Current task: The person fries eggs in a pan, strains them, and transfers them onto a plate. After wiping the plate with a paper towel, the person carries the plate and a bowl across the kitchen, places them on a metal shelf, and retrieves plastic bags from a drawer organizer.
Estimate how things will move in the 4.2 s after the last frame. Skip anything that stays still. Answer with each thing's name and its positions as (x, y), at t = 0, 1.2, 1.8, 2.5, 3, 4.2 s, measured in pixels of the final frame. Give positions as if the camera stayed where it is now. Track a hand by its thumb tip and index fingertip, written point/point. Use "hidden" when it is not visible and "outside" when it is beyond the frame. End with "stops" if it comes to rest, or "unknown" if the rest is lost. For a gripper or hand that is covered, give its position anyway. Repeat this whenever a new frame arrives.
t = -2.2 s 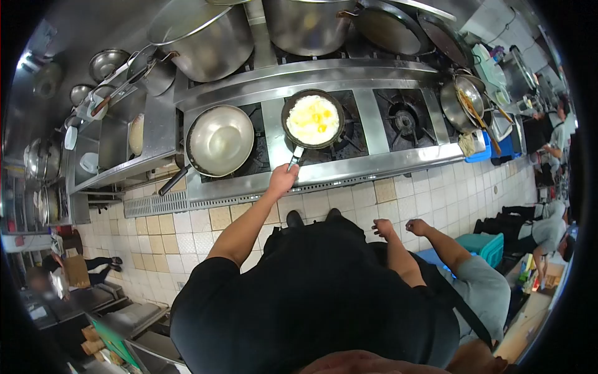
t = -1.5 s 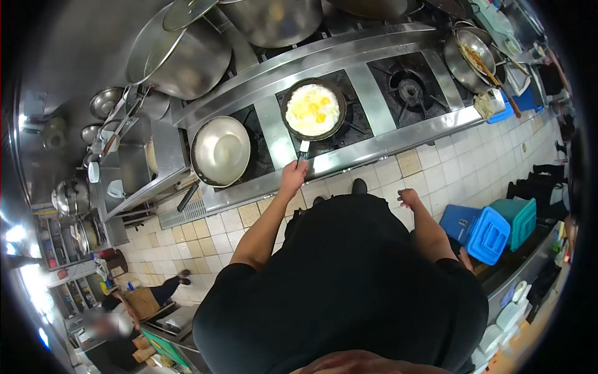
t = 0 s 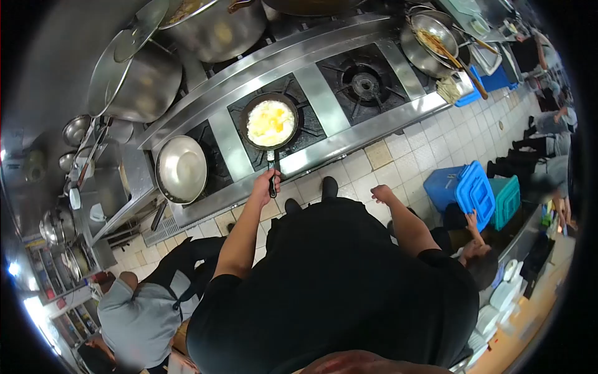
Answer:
small black frying pan: (270, 122) (263, 126) (256, 123) (252, 120) (261, 121) (261, 115)
left hand: (272, 167)/(277, 174) (268, 179)/(265, 178) (262, 172)/(258, 175) (261, 171)/(257, 174) (263, 167)/(267, 176) (264, 164)/(266, 170)
right hand: (371, 193)/(372, 195) (363, 216)/(363, 218) (363, 218)/(364, 220) (361, 212)/(362, 212) stops

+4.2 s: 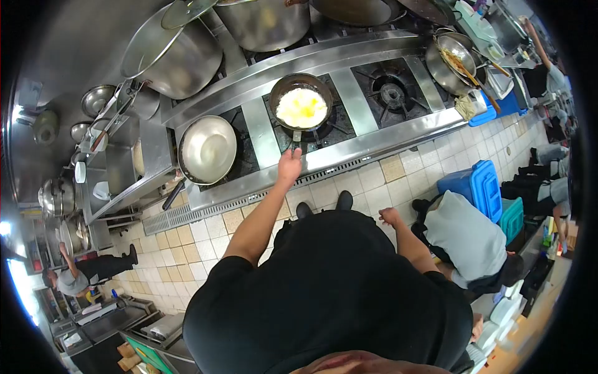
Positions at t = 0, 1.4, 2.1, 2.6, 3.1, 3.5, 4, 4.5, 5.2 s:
small black frying pan: (301, 104) (295, 115) (302, 116) (299, 116) (294, 118) (293, 117) (292, 114) (296, 113) (300, 107)
left hand: (298, 151)/(298, 159) (290, 161)/(291, 170) (301, 156)/(299, 164) (295, 157)/(294, 163) (292, 161)/(293, 169) (294, 160)/(295, 168) (291, 155)/(293, 165) (293, 157)/(293, 166) (297, 155)/(300, 164)
right hand: (379, 213)/(379, 217) (370, 203)/(369, 206) (377, 214)/(376, 218) (379, 221)/(378, 225) (378, 217)/(378, 221) stops

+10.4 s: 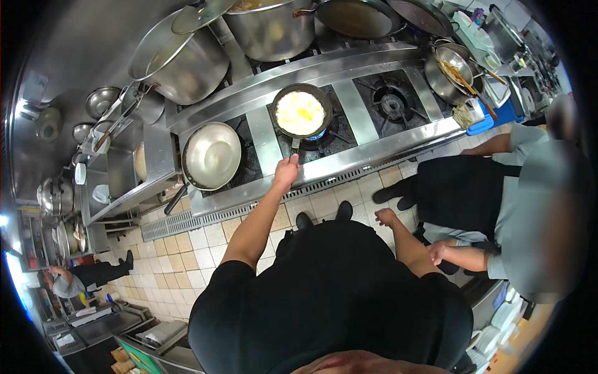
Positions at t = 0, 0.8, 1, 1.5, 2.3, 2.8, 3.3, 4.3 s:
small black frying pan: (302, 112) (305, 124) (299, 116) (304, 123) (301, 125) (299, 123) (295, 119) (303, 123)
left hand: (296, 156)/(296, 169) (292, 168)/(293, 179) (296, 161)/(297, 172) (295, 167)/(294, 176) (297, 168)/(298, 177) (296, 168)/(297, 176) (298, 162)/(298, 172) (300, 168)/(301, 177)
right hand: (374, 216)/(374, 219) (365, 207)/(368, 208) (370, 207)/(372, 211) (373, 203)/(373, 208) (373, 210)/(375, 214) stops

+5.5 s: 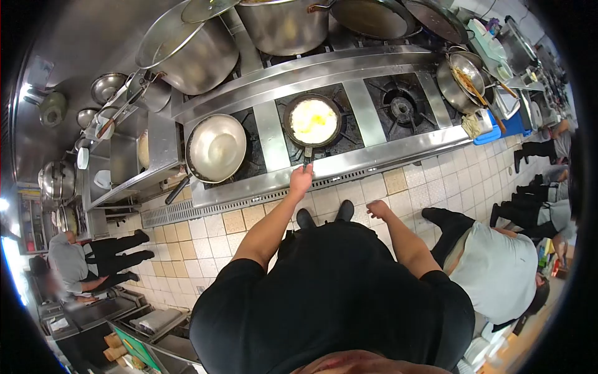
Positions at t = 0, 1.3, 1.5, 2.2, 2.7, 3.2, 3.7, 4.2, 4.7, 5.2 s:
small black frying pan: (311, 122) (316, 120) (316, 121) (319, 122) (322, 118) (323, 119) (332, 121) (329, 122) (328, 121) (323, 123)
flat mesh strainer with wooden handle: (483, 70) (483, 70) (483, 70) (483, 70) (483, 70) (483, 70) (471, 63) (487, 59) (510, 62) (495, 71)
left hand: (311, 164)/(309, 174) (308, 162)/(310, 172) (309, 163)/(311, 174) (311, 163)/(310, 174) (318, 158)/(318, 172) (326, 159)/(329, 171) (342, 157)/(348, 168) (338, 159)/(344, 170) (332, 160)/(335, 172) (329, 161)/(330, 173)
right hand: (366, 208)/(366, 209) (336, 177)/(333, 176) (337, 175)/(333, 174) (367, 185)/(360, 191) (509, 139)/(511, 136) (511, 93)/(513, 85) (507, 84)/(507, 82) (519, 75)/(517, 70) (531, 110)/(530, 110) (506, 132)/(507, 138)

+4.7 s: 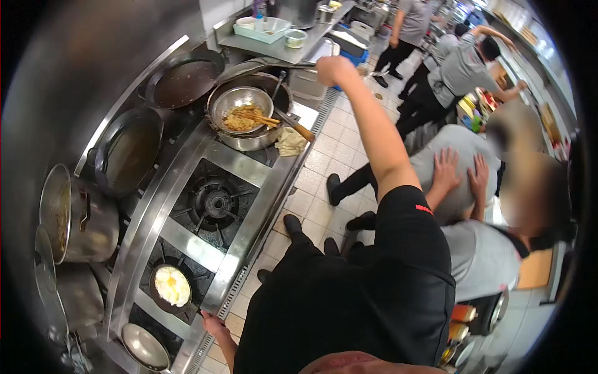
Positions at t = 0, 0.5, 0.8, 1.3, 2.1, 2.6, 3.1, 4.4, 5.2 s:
small black frying pan: (172, 288) (172, 290) (171, 290) (171, 291) (171, 290) (172, 291) (162, 268) (238, 93) (233, 96)
flat mesh strainer with wooden handle: (244, 71) (229, 115) (218, 110) (199, 117) (235, 98) (227, 79) (242, 109) (257, 97) (258, 96)
left hand: (201, 311)/(212, 316) (201, 311)/(211, 316) (201, 311)/(210, 316) (201, 313)/(209, 317) (200, 314)/(209, 318) (200, 315)/(208, 321) (188, 309)/(197, 318) (242, 130)/(245, 141) (237, 137)/(237, 148)
right hand: (326, 77)/(327, 75) (308, 150)/(317, 150) (289, 166)/(297, 159) (270, 176)/(281, 172) (285, 170)/(283, 177) (281, 154)/(284, 162) (290, 163)/(282, 177) (296, 139)/(294, 152) (294, 138)/(292, 151)

